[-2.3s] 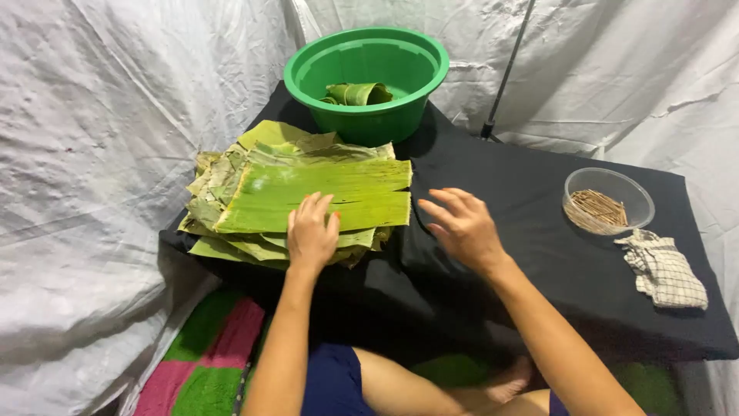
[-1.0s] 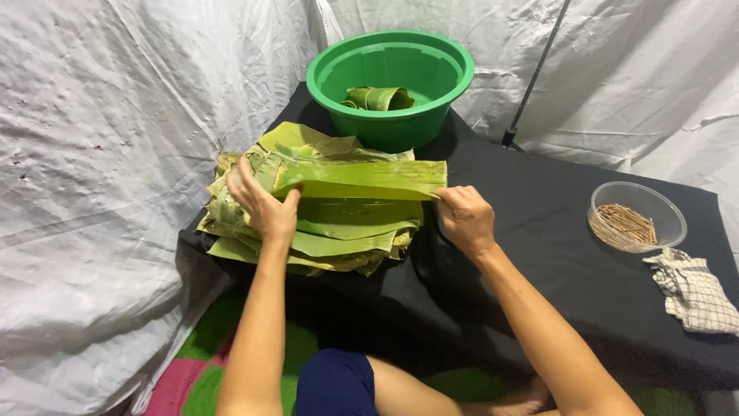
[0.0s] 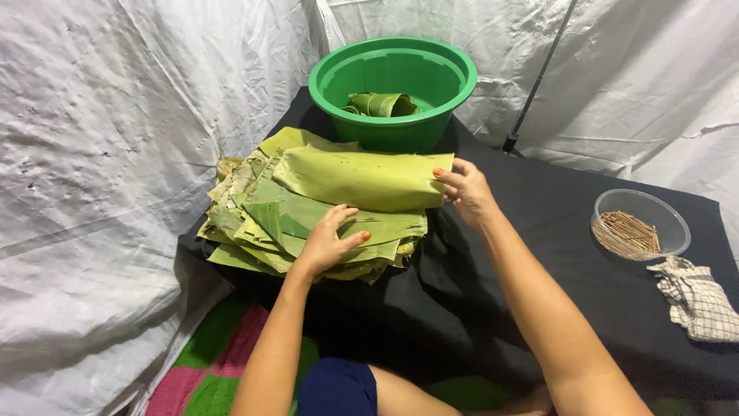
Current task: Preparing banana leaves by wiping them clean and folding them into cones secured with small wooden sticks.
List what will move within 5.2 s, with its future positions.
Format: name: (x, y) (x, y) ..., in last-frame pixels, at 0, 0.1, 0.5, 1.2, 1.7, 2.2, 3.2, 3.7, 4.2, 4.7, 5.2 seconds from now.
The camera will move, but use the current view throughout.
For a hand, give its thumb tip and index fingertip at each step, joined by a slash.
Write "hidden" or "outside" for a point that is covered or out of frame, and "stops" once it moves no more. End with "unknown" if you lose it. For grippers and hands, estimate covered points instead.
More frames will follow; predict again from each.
banana leaf piece: (364, 179) (361, 171) (379, 192) (455, 209) (520, 246) (539, 250) (535, 243) (530, 249) (531, 256) (542, 254) (549, 254)
white checkered cloth: (699, 302) (699, 302) (699, 302) (699, 302) (699, 302) (699, 302) (699, 302) (699, 302) (699, 302) (690, 287) (508, 240)
left hand: (369, 239)/(358, 212) (363, 232)/(355, 210) (309, 195)/(272, 195) (375, 214)/(374, 194) (445, 241)/(448, 225) (450, 260)/(446, 246) (462, 235)/(453, 208) (463, 261)/(463, 231) (457, 240)/(454, 227) (454, 240)/(462, 226) (456, 239)/(467, 226)
right hand: (431, 171)/(444, 159) (430, 177)/(448, 169) (442, 215)/(455, 198) (535, 247)/(549, 220) (606, 281)/(619, 247) (673, 265)/(678, 258) (570, 272)/(581, 250) (596, 264)/(608, 250) (613, 265)/(639, 245) (675, 289)/(679, 268) (468, 261)/(469, 238)

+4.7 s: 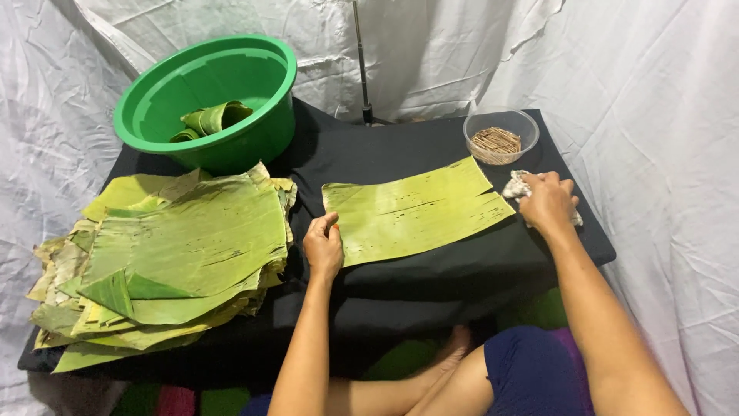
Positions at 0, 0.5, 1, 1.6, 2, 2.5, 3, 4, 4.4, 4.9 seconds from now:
banana leaf piece: (416, 213) (421, 210) (417, 216) (407, 218) (418, 216) (411, 217) (404, 219) (423, 225) (425, 228) (430, 222)
white checkered cloth: (533, 194) (373, 215) (435, 172) (477, 193) (351, 212) (411, 194) (474, 206) (516, 179) (393, 215) (363, 220)
left hand: (335, 230)/(339, 214) (338, 228)/(343, 212) (339, 230)/(343, 210) (334, 231)/(339, 212) (333, 231)/(340, 212) (339, 230)/(339, 213) (335, 234)/(317, 206) (356, 267)/(369, 261) (363, 270)/(383, 259) (354, 272)/(380, 259)
right hand: (527, 199)/(524, 180) (349, 247)/(347, 223) (448, 195)/(425, 180) (487, 211)/(476, 196) (364, 231)/(353, 221) (426, 210)/(410, 204) (480, 227)/(473, 216) (514, 192)/(513, 173) (403, 232)/(392, 223) (382, 236)/(365, 228)

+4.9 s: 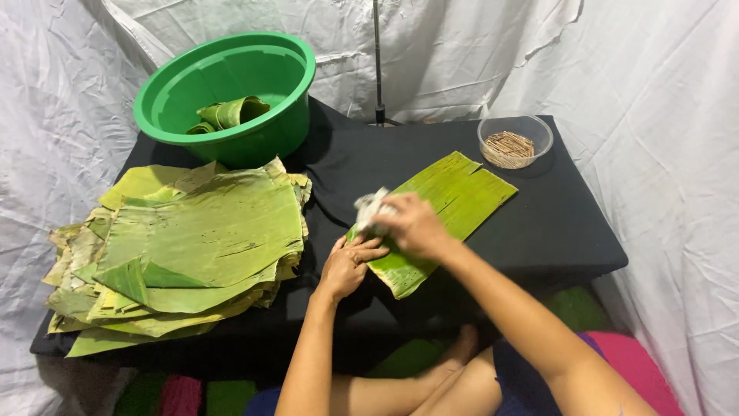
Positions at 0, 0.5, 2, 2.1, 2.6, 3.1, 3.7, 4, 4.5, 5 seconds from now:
banana leaf piece: (436, 216) (424, 225) (419, 149) (416, 145) (412, 221) (413, 222) (411, 217) (418, 223) (415, 222) (409, 238)
white checkered cloth: (373, 211) (456, 176) (536, 207) (541, 212) (558, 210) stops
left hand: (361, 263)/(387, 251) (366, 263)/(387, 249) (335, 197)/(341, 193) (328, 206)/(330, 207) (363, 242)/(323, 211) (394, 200)/(382, 186) (384, 188)/(395, 189) (405, 200)/(408, 202) (354, 228)/(359, 222) (351, 217)/(338, 206)
right hand: (390, 228)/(373, 220) (464, 191)/(453, 180) (536, 199)/(534, 181) (535, 184)/(541, 174) (477, 209)/(481, 192) (454, 229)/(456, 207) (505, 182)/(478, 188) (523, 161)/(484, 191) (481, 190)/(478, 179) (456, 233)/(461, 237)

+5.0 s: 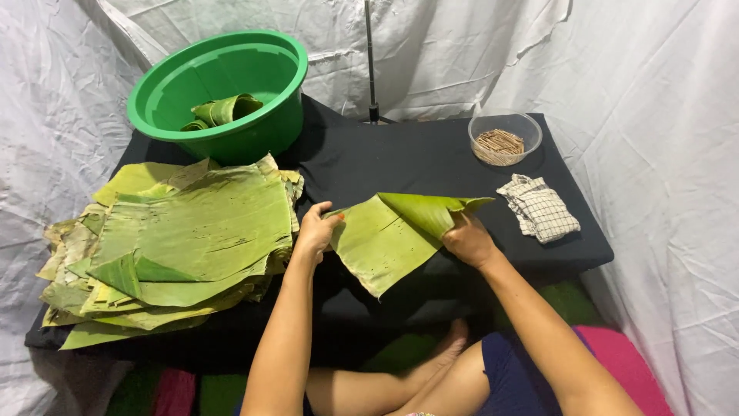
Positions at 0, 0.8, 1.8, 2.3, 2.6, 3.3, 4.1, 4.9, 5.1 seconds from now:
banana leaf piece: (398, 237) (409, 204) (408, 199) (397, 209) (400, 192) (386, 171) (410, 196) (384, 188) (391, 187)
left hand: (340, 217)/(328, 205) (368, 189)/(375, 184) (413, 257)/(408, 206) (399, 249)/(405, 206) (416, 241)/(405, 189) (405, 220)/(378, 196) (402, 200)/(383, 174) (372, 184)/(354, 180) (379, 191)/(361, 191)
right hand: (446, 232)/(451, 236) (413, 225)/(418, 237) (419, 178)/(420, 163) (399, 171)/(394, 150) (413, 182)/(407, 170) (482, 133)/(454, 119) (409, 205)/(404, 182) (462, 163)/(455, 159) (445, 186)/(443, 193)

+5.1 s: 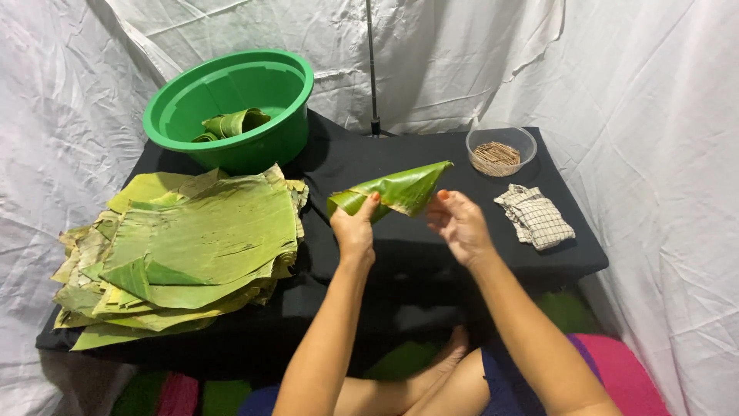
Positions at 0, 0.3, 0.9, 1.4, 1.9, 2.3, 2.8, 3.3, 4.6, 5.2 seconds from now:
banana leaf piece: (390, 192) (406, 195) (404, 197) (389, 197) (383, 196) (383, 190) (408, 174) (423, 168) stops
clear plastic tub of sticks: (501, 150) (501, 150) (501, 150) (501, 150) (496, 147) (477, 161) stops
left hand: (379, 195)/(362, 195) (393, 201)/(382, 203) (408, 204)/(389, 202) (390, 205)/(376, 201) (388, 209)/(374, 198) (391, 201)/(378, 188) (416, 186)/(405, 173) (431, 178)/(422, 164) (422, 179)/(410, 164) (424, 177)/(413, 165)
right hand: (442, 191)/(440, 197) (418, 201)/(423, 211) (409, 205)/(414, 219) (423, 208)/(424, 207) (499, 175)/(497, 168) (486, 188)/(480, 187) (475, 186)/(472, 183) (475, 181)/(473, 179) (470, 195)/(474, 192) (480, 168)/(476, 167)

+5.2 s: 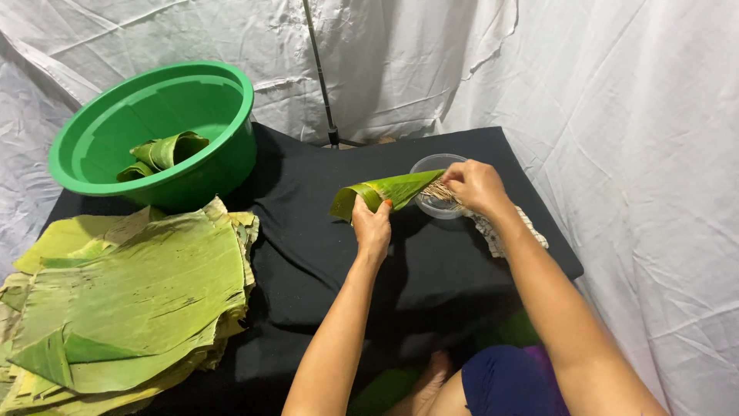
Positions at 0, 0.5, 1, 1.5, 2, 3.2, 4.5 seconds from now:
banana leaf piece: (385, 192) (387, 192) (382, 195) (391, 196) (388, 198) (368, 230) (342, 251)
left hand: (390, 202)/(378, 190) (393, 200)/(382, 193) (394, 204)/(385, 192) (388, 208)/(381, 199) (390, 206)/(386, 199) (336, 211)/(315, 216) (308, 263)/(307, 262)
right hand: (449, 186)/(446, 185) (417, 210)/(408, 204) (407, 211)/(400, 206) (406, 213)/(404, 206) (399, 208)/(400, 202) (401, 268)/(395, 231) (410, 251)/(412, 235)

